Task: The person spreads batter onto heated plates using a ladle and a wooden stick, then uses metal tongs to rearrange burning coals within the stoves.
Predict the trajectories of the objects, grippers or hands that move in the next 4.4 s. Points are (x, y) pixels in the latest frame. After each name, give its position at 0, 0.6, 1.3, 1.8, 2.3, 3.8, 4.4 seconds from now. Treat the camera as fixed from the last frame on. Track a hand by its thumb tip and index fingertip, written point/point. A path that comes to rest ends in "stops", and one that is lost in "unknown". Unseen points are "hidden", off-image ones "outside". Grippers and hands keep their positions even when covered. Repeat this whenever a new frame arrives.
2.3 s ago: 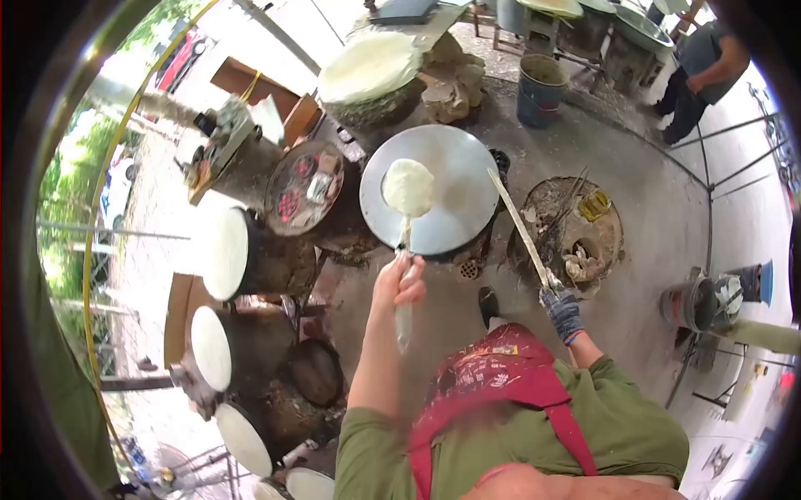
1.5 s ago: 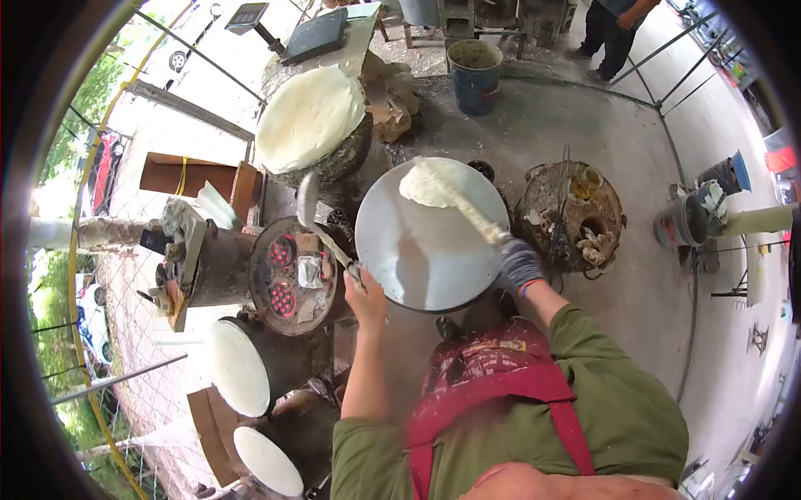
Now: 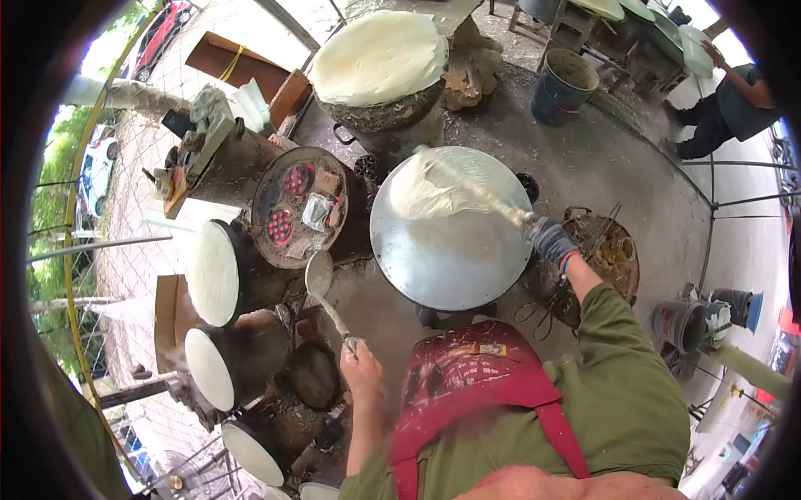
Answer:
metal ladle: (330, 310) (345, 323) (374, 283) (372, 337) (283, 386) (373, 395) (395, 379)
long flat wooden stick: (501, 206) (466, 246) (457, 233) (456, 308) (459, 317) (531, 254) (542, 276)
left hand: (364, 342)/(365, 345) (372, 349)/(373, 354) (377, 316)/(370, 316) (373, 370)/(373, 365) (307, 409)/(309, 409) (401, 416)/(405, 415) (416, 400)/(422, 399)
right hand: (518, 227)/(518, 221) (508, 249)/(503, 241) (503, 240)/(501, 235) (458, 321)/(444, 321) (453, 316)/(446, 323) (542, 269)/(546, 253) (539, 290)/(535, 289)

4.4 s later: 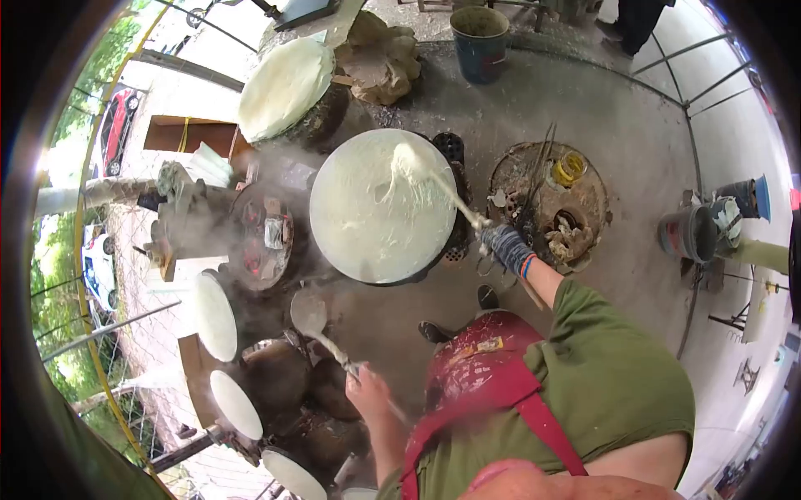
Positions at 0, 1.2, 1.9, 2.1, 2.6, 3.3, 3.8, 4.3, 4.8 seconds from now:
metal ladle: (334, 350) (357, 262) (281, 337) (266, 408) (274, 497) outside outside outside outside
long flat wooden stick: (473, 219) (457, 241) (459, 240) (418, 279) (282, 410) outside outside outside outside
large thin round crepe: (359, 494) (359, 494) (359, 494) (359, 494) (359, 494) (359, 494) outside outside outside
left hand: (359, 367)/(367, 366) (368, 267)/(376, 271) (286, 366)/(292, 368) (277, 424)/(279, 424) outside/(284, 499) outside outside outside outside
right hand: (475, 233)/(472, 234) (452, 269)/(457, 271) (459, 255)/(458, 254) (449, 288)/(446, 284) (297, 407)/(293, 395) outside/(319, 497) outside outside outside

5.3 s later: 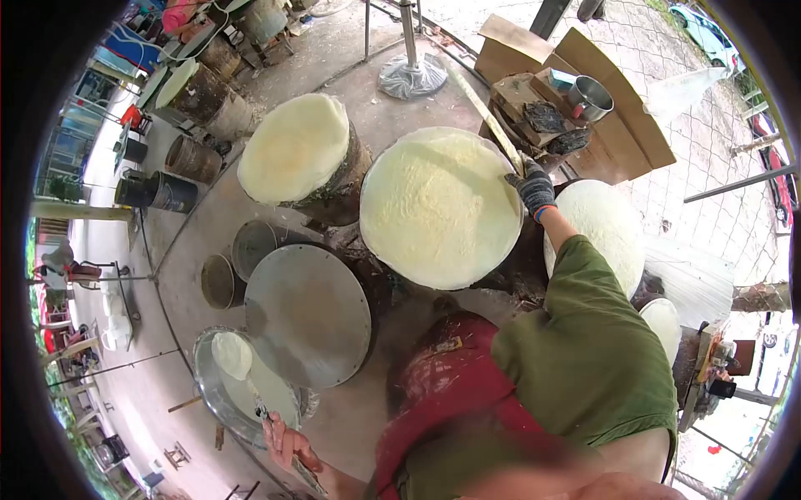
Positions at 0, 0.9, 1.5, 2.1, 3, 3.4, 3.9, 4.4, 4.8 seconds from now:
metal ladle: (257, 397) (247, 382) (248, 381) (264, 384) (221, 409) (238, 439) (233, 441) (256, 380) (285, 434)
long flat wooden stick: (503, 140) (466, 114) (520, 171) (508, 186) (219, 38) (248, 197) (218, 244) (294, 391) (332, 438)
large thin round crepe: (441, 207) (441, 203) (441, 205) (438, 205) (337, 88) (291, 145) stops
large thin round crepe: hidden hidden hidden (438, 207) (302, 107) (281, 150) hidden hidden hidden
left hand: (263, 431)/(270, 420) (247, 410)/(257, 399) (249, 415)/(258, 407) (267, 415)/(280, 405) (228, 432)/(237, 423) (250, 460)/(253, 450) (244, 461)/(247, 462) (262, 393)/(263, 394) (289, 444)/(299, 449)
right hand: (508, 178)/(520, 155) (485, 156)/(487, 137) (511, 207)/(532, 192) (502, 218)/(517, 204) (221, 57)/(232, 46) (260, 185)/(253, 178) (253, 246)/(249, 235) (321, 428)/(316, 409) (358, 459)/(361, 448)

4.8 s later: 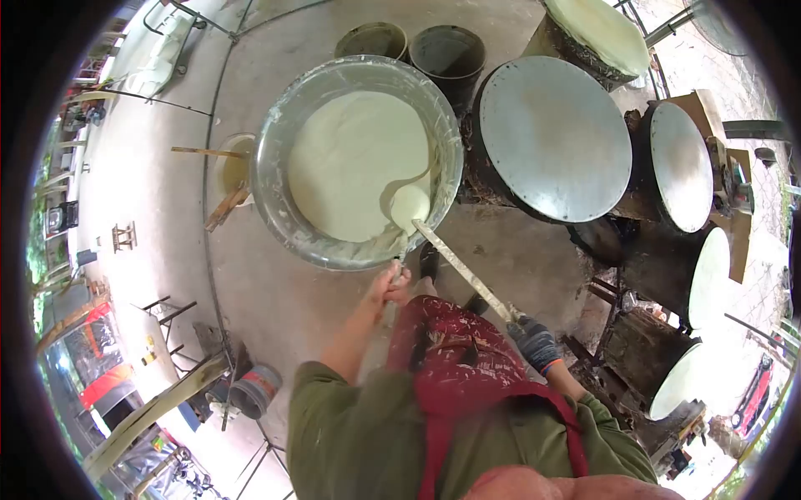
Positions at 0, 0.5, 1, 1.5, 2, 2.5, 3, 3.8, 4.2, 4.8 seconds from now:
metal ladle: (403, 245) (314, 275) (498, 97) (612, 129) (553, 64) (439, 64) (433, 136) (465, 188) (461, 185) (500, 165)
long flat wooden stick: (478, 285) (554, 282) (611, 259) (640, 171) (619, 155) (592, 144) (596, 150) (613, 113) (606, 105) (578, 149)
left hand: (397, 263)/(408, 278) (307, 322)/(331, 321) (469, 107)/(485, 135) (616, 156)/(601, 155) (562, 109)/(543, 94) (483, 112)/(479, 102) (444, 177)/(443, 187) (487, 220)/(485, 228) (483, 219)/(477, 228) (499, 198)/(486, 202)
right hand: (511, 328)/(515, 316) (565, 358)/(567, 338) (593, 311)/(599, 296) (638, 223)/(641, 212) (620, 193)/(621, 190) (592, 171)/(584, 177) (607, 188)/(610, 171) (633, 153)/(625, 145) (631, 134)/(625, 138) (618, 173)/(607, 163)

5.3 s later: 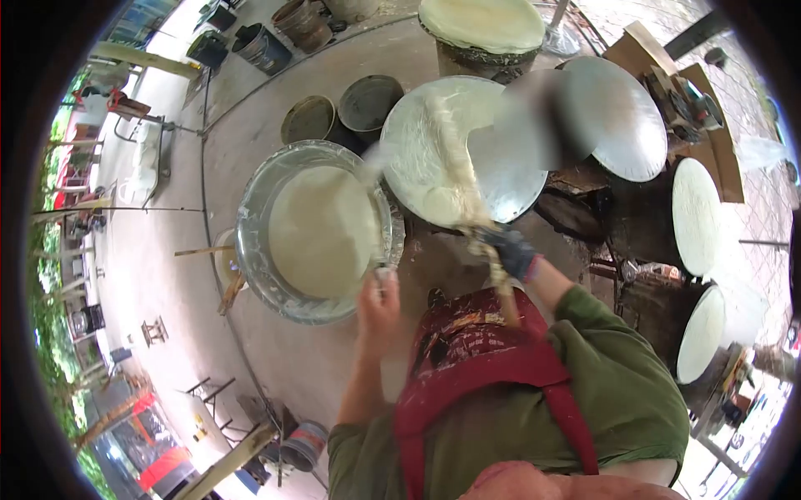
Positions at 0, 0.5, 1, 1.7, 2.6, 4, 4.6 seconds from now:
metal ladle: (378, 225) (304, 317) (379, 303) (416, 284) (448, 146) (252, 288) (407, 197)
long flat wooden stick: (473, 212) (485, 212) (512, 241) (525, 114) (550, 169) (427, 174) (436, 253)
left hand: (389, 274)/(388, 274) (326, 336)/(332, 334) (403, 320)/(411, 317) (443, 309)/(448, 310) (461, 164)/(464, 177) (279, 305)/(266, 301) (418, 241)/(407, 229)
right hand: (481, 234)/(471, 224) (477, 237)/(480, 232) (525, 241)/(528, 235) (541, 125)/(547, 125) (569, 203)/(565, 203) (459, 254)/(473, 218) (544, 233)/(546, 212)

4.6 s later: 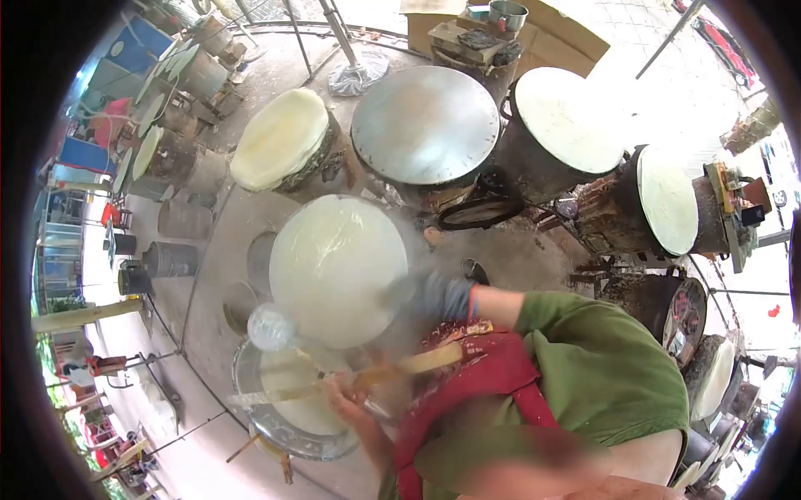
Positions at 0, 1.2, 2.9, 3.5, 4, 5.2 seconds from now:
metal ladle: (309, 360) (286, 373) hidden (581, 365) (594, 447) (646, 303)
long flat wooden stick: (357, 379) (340, 381) hidden (530, 412) (561, 478) (626, 345)
round metal griddle plate: (424, 125) (442, 46) (540, 229) stops
long metal tongs: hidden hidden hidden (578, 488) (581, 485) (725, 416)
left hand: (335, 384)/(328, 376) (295, 394)/(304, 381) (474, 256)/(466, 247) (558, 391)/(558, 380) (578, 462)/(578, 464) (635, 314)/(637, 324)
right hand: (406, 317)/(394, 301) (517, 12)/(497, 3) (545, 331)/(542, 332) (570, 474)/(569, 474) (566, 473)/(568, 470) (734, 439)/(742, 429)

